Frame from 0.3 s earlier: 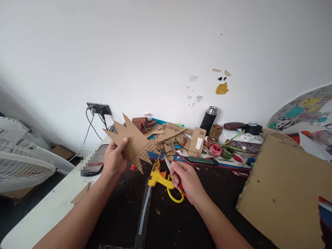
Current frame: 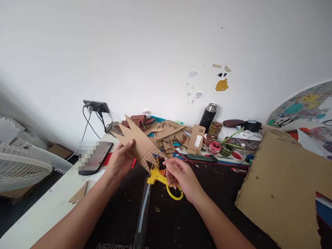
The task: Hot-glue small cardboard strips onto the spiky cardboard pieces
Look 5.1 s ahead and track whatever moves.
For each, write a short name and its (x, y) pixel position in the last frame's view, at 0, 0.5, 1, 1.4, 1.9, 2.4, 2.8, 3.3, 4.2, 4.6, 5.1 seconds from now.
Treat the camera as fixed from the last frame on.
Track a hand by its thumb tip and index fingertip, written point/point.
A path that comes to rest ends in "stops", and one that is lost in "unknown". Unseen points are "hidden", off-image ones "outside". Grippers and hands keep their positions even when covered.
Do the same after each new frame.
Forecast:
spiky cardboard cutout: (138, 142) (140, 142) (144, 148) (157, 145) (165, 148) (174, 148) stops
left hand: (135, 140)/(131, 136) (132, 141)/(133, 136) (133, 139)/(141, 139) (151, 149)/(152, 146) (164, 171)/(169, 165) (141, 144)/(152, 155) (148, 146)/(148, 162) (152, 152)/(146, 163) (151, 152)/(146, 162) (151, 151)/(146, 161) (146, 146)/(139, 160)
right hand: (166, 162)/(164, 166) (167, 160)/(167, 167) (159, 168)/(161, 171) (160, 166)/(160, 174) (181, 151)/(178, 172) (189, 146)/(195, 164) stops

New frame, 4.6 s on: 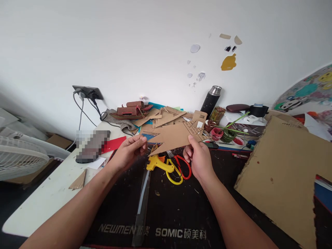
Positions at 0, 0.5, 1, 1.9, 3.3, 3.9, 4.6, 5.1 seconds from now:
spiky cardboard cutout: (172, 138) (172, 136) (173, 136) (172, 136) (178, 134) (183, 136) stops
left hand: (148, 138)/(143, 148) (143, 133)/(136, 148) (140, 132)/(140, 132) (151, 148)/(152, 135) (154, 142)/(151, 147) (153, 142)/(148, 147) (150, 139)/(151, 143) (145, 135)/(139, 137)
right hand: (187, 132)/(193, 152) (188, 132)/(194, 151) (187, 133)/(194, 149) (186, 133)/(191, 150) (175, 141)/(177, 162) (185, 134)/(186, 145) stops

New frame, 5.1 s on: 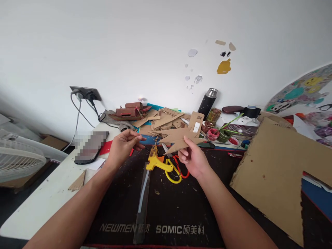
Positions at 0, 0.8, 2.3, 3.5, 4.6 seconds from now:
spiky cardboard cutout: (179, 138) (178, 139) (174, 141) (173, 141) (165, 149)
left hand: (145, 135)/(138, 137) (141, 135)/(144, 135) (147, 136)/(149, 156) (155, 147)/(150, 159) (153, 149)/(159, 138)
right hand: (182, 135)/(184, 143) (181, 136)/(182, 144) (177, 137)/(177, 148) (176, 137)/(178, 151) (172, 144)/(173, 155)

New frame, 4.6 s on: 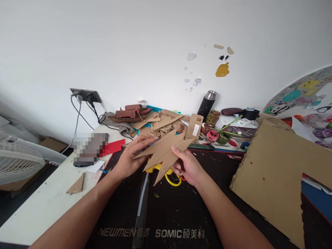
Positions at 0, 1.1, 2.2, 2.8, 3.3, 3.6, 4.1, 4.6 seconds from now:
spiky cardboard cutout: (164, 151) (148, 139) (157, 142) (172, 128) stops
left hand: (152, 151)/(159, 140) (140, 141)/(143, 139) (149, 152)/(160, 150) (161, 151)/(160, 153) (162, 156)/(159, 167) (161, 155)/(160, 163) (162, 156)/(162, 165) (162, 158)/(160, 167)
right hand: (171, 146)/(172, 158) (171, 144)/(168, 156) (173, 142)/(169, 156) (175, 142)/(171, 151) (172, 144)/(169, 153) (173, 143)/(168, 152) stops

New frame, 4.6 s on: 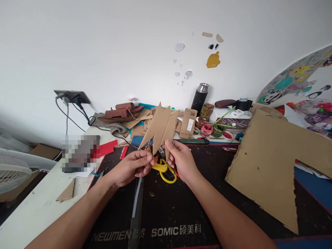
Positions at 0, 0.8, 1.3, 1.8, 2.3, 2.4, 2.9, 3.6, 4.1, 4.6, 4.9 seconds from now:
spiky cardboard cutout: (161, 126) (164, 127) (157, 131) (151, 139) (130, 134) (131, 133) (132, 135) (132, 135) (129, 130) stops
yellow hot glue gun: (155, 165) (155, 165) (155, 165) (155, 165) (155, 165) (145, 163) (146, 163) (182, 138) (166, 145) (163, 148) (164, 148)
left hand: (153, 157)/(153, 166) (131, 136)/(131, 133) (134, 136)/(135, 132) (144, 150)/(151, 138) (128, 136)/(130, 135) (129, 137)/(131, 136) (131, 137)/(133, 134) (130, 136)/(131, 133) (121, 137)/(132, 129) (124, 136)/(130, 130) (127, 137)/(133, 131)
right hand: (166, 139)/(163, 149) (173, 133)/(169, 145) (167, 137)/(164, 150) (157, 147)/(162, 160) (149, 163)/(152, 162) (148, 167)/(151, 163) (153, 168)/(150, 161) (176, 135)/(172, 140) (163, 146)/(156, 155) (157, 151)/(155, 162) (156, 152)/(156, 164)

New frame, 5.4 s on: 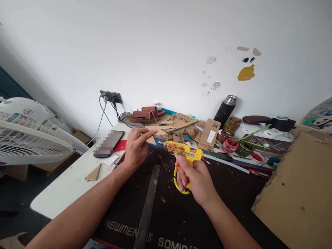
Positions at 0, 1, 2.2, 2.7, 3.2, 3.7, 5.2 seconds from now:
spiky cardboard cutout: (154, 132) (158, 135) stops
yellow hot glue gun: (186, 152) (185, 155) (184, 155) (183, 155) (183, 156) (182, 156) (181, 158)
left hand: (145, 138)/(157, 131) (154, 139)/(159, 134) (158, 141)/(161, 136) stops
right hand: (178, 154)/(176, 171) (174, 157)/(174, 176) (172, 158)/(181, 187) (171, 158)/(180, 188) (171, 158)/(180, 186) (170, 159)/(180, 187) (168, 160)/(174, 181)

